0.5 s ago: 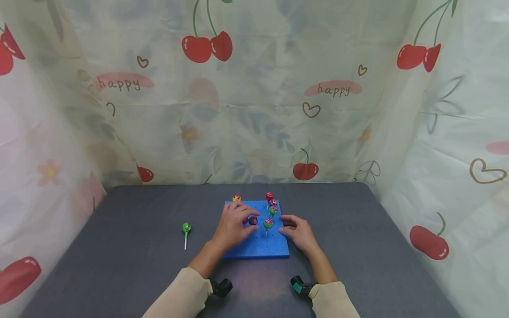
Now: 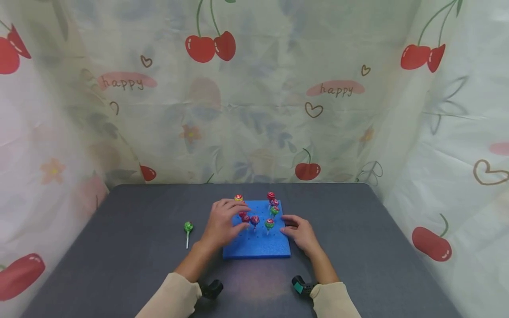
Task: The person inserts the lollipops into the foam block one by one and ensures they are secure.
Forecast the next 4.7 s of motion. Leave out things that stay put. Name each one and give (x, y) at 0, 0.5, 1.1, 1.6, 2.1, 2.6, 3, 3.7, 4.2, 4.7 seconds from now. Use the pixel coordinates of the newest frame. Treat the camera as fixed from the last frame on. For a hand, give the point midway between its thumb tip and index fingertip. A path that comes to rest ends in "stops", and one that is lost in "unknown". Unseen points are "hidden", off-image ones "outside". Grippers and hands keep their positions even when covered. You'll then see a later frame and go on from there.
green lollipop: (188, 228) (188, 228) (188, 228) (188, 226) (189, 225) (194, 225) (211, 224) (232, 225) (242, 227) (247, 229)
left hand: (250, 215) (226, 215) (206, 223) (198, 221) (196, 221) (201, 221) (216, 220) (237, 220) (247, 223) (252, 224)

